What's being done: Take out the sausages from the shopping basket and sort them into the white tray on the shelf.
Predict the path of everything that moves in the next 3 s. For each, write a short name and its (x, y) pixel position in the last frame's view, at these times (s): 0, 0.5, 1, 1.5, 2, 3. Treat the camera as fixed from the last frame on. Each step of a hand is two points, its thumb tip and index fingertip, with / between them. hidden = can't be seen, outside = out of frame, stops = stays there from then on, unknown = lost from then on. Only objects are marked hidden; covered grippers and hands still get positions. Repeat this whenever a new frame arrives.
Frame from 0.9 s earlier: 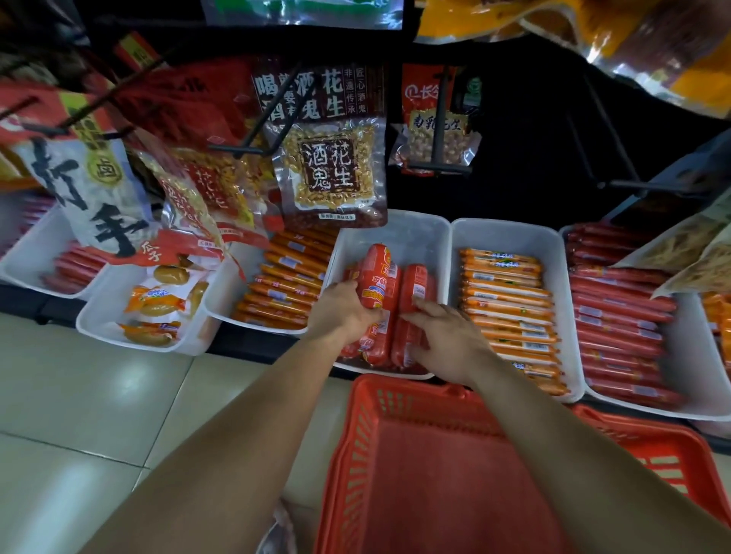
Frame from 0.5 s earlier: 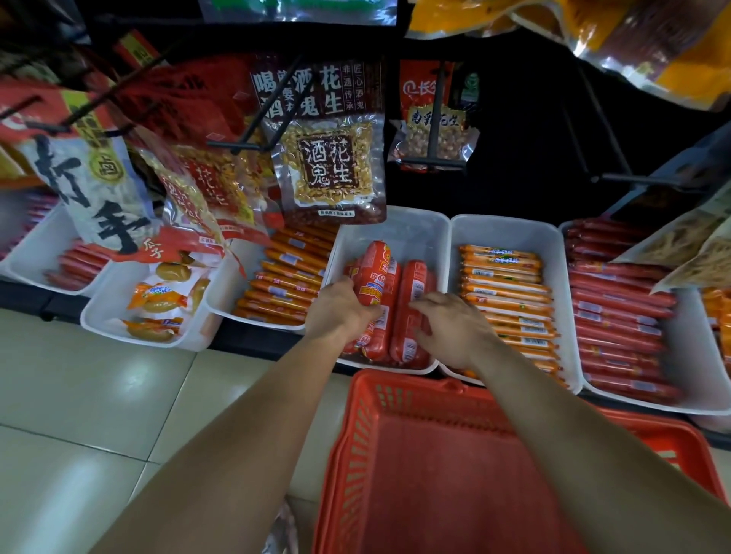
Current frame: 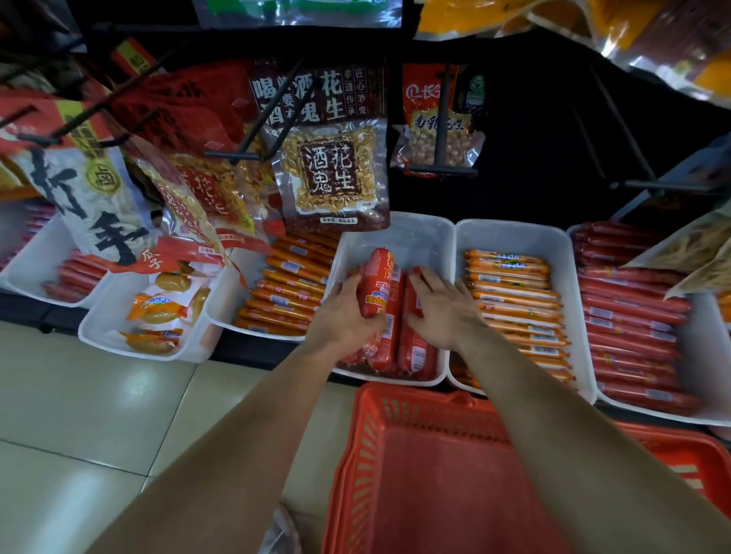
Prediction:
thick red-wrapped sausage: (373, 299) (372, 317) (371, 316) (371, 318) (372, 317) (374, 311)
left hand: (391, 315)/(362, 274) (393, 302)/(372, 263) (390, 279)/(378, 261) (390, 291)/(365, 260) (376, 333)/(353, 289) (363, 318)/(349, 292)
right hand: (403, 312)/(413, 265) (405, 298)/(411, 272) (393, 284)/(392, 258) (400, 292)/(413, 269) (401, 293)/(414, 273) (403, 325)/(416, 280)

